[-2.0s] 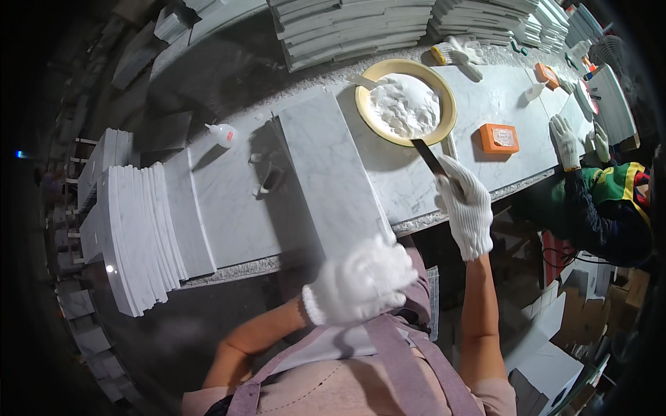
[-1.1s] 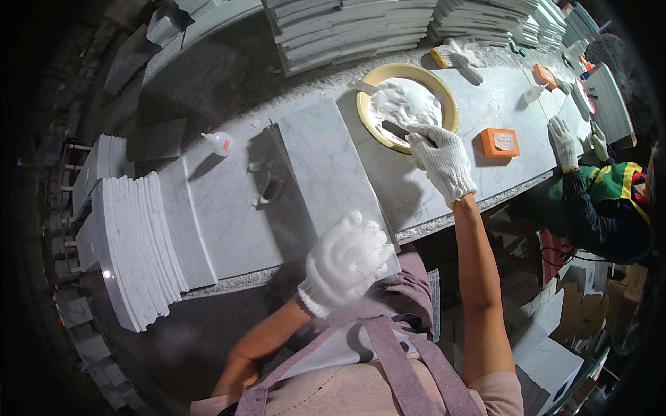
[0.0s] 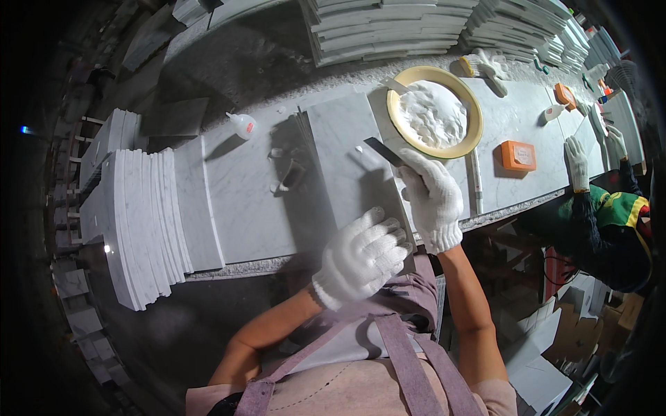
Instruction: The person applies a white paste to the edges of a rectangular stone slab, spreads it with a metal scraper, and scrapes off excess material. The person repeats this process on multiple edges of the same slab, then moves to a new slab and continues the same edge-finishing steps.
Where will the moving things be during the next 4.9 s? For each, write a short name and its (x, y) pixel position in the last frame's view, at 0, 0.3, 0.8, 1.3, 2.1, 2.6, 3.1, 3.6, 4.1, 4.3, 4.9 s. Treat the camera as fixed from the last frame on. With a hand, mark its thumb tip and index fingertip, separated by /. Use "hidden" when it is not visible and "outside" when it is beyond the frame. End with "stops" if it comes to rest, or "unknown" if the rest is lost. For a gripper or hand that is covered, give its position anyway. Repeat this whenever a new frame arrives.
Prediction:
flat metal scraper blade: (385, 153) (427, 156) (402, 147) (358, 150) (361, 118) (404, 210) (368, 223) stops
small translucent glue bottle with red label: (242, 125) (242, 125) (242, 125) (241, 128) (282, 159) (294, 136) (327, 146) stops
left hand: (394, 266)/(404, 250) (378, 254)/(389, 235) (254, 138)/(225, 132) (251, 128)/(238, 132) (277, 162)/(267, 146) (291, 151)/(283, 127) (298, 160)/(314, 132) (297, 155)/(319, 129) (299, 152)/(320, 130) stops
right hand: (405, 170)/(402, 153) (432, 175)/(422, 171) (420, 163)/(417, 142) (383, 154)/(373, 146) (382, 127)/(377, 117) (414, 230)/(407, 220) (384, 239)/(385, 219) (379, 245)/(382, 221) stops

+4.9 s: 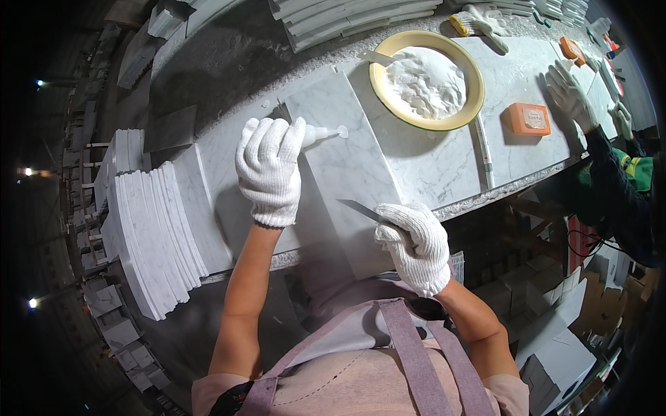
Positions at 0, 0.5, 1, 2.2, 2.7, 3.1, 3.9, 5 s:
flat metal scraper blade: (363, 210) (363, 210) (362, 211) (372, 208) (377, 204) (379, 207) (446, 118) (412, 112)
small translucent glue bottle with red label: (308, 135) (308, 135) (308, 135) (228, 132) (225, 145) stops
left hand: (289, 143)/(302, 122) (290, 143)/(302, 122) (293, 142)/(304, 121) (245, 136)/(228, 130) (239, 145)/(227, 148) (242, 169)/(214, 163) (381, 209)/(376, 182) (376, 203)/(375, 182)
right hand: (376, 235)/(378, 208) (374, 238)/(376, 211) (373, 238)/(376, 210) (385, 235)/(382, 210) (389, 230)/(387, 208) (388, 234)/(387, 211) (463, 136)/(464, 115) (431, 117)/(427, 110)

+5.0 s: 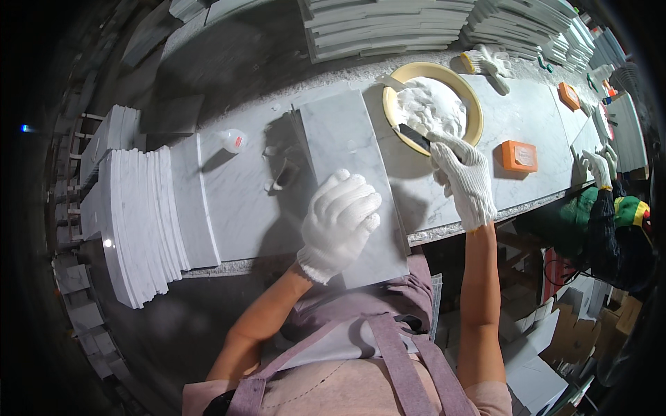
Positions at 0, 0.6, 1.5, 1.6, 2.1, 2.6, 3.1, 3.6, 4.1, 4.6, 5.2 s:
flat metal scraper blade: (416, 137) (379, 146) (442, 196) (445, 202) (473, 199) (479, 190) (383, 134) (346, 129) (340, 129) (340, 150) (338, 129)
left hand: (374, 217)/(376, 197) (374, 217)/(380, 199) (365, 160)/(352, 111) (365, 130)/(348, 91) (379, 229)/(383, 184) (374, 184)/(368, 146) (377, 249)/(381, 217) (360, 243)/(368, 220) (360, 245)/(366, 221) (358, 243)/(366, 221) (361, 238)/(366, 224)
right hand: (433, 144)/(429, 137) (400, 155)/(394, 140) (454, 209)/(450, 196) (456, 219)/(452, 206) (478, 213)/(465, 192) (463, 209)/(455, 201) (404, 157)/(399, 140) (376, 143)/(367, 127) (372, 143)/(358, 124) (379, 158)/(355, 140) (376, 140)/(357, 125)

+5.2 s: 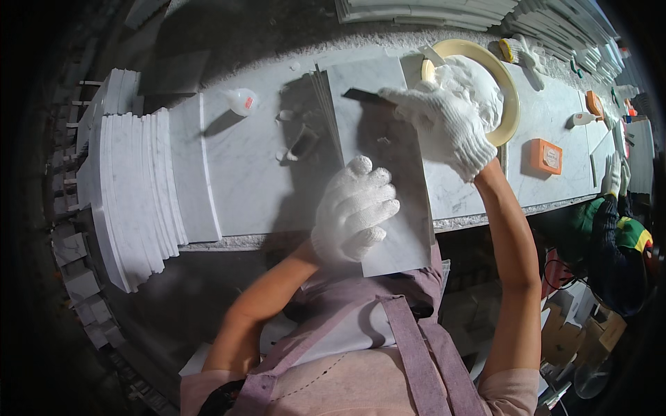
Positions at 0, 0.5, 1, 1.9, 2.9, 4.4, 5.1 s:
flat metal scraper blade: (367, 98) (480, 179) (467, 176) (418, 205) (470, 124) (396, 120) (455, 190)
left hand: (386, 224)/(390, 208) (397, 251)/(406, 216) (395, 196)/(394, 159) (389, 205)/(382, 165) (383, 198)/(382, 171) (375, 196)/(372, 180) (261, 136)/(228, 127)
right hand: (409, 116)/(389, 96) (488, 207)/(487, 185) (461, 220)/(469, 189) (406, 248)/(414, 201) (490, 151)/(490, 130) (426, 146)/(420, 129) (471, 194)/(452, 187)

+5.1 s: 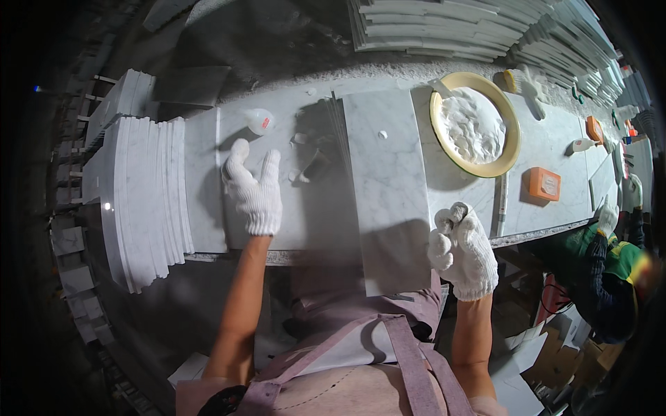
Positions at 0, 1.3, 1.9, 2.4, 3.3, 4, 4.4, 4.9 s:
flat metal scraper blade: (456, 216) (403, 151) (391, 133) (388, 127) (403, 159) (379, 208) stops
small translucent glue bottle with red label: (259, 122) (318, 187) (317, 188) (317, 190) (307, 162) (332, 129) (340, 130) (342, 129)
left hand: (276, 156)/(244, 144) (334, 194)/(328, 183) (335, 197)/(323, 181) (334, 199)/(322, 183) (324, 173)/(313, 154) (320, 138)/(336, 111) (321, 133)/(340, 111) (326, 131)/(340, 109)
right hand: (471, 220)/(454, 214) (410, 178)/(407, 147) (404, 160)/(396, 131) (399, 155)/(396, 129) (415, 191)/(409, 163) (392, 240)/(388, 206) (390, 240)/(388, 207) (382, 244)/(386, 207)

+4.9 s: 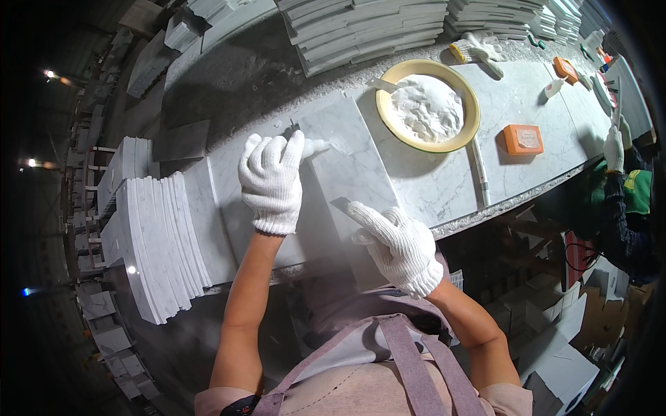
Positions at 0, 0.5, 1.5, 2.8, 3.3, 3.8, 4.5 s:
flat metal scraper blade: (347, 206) (347, 206) (347, 206) (348, 206) (348, 205) (358, 224) (363, 225)
small translucent glue bottle with red label: (305, 149) (306, 148) (306, 148) (308, 147) (304, 149) (234, 149) (233, 153)
left hand: (292, 154)/(297, 133) (291, 155)/(298, 134) (292, 152)/(298, 135) (292, 152)/(300, 136) (290, 156)/(294, 137) (246, 149)/(229, 146) (247, 158)/(232, 148)
right hand: (362, 240)/(348, 203) (367, 235)/(351, 203) (363, 239)/(348, 202) (367, 237)/(352, 201) (367, 234)/(355, 203) (367, 258)/(361, 221) (373, 250)/(373, 217)

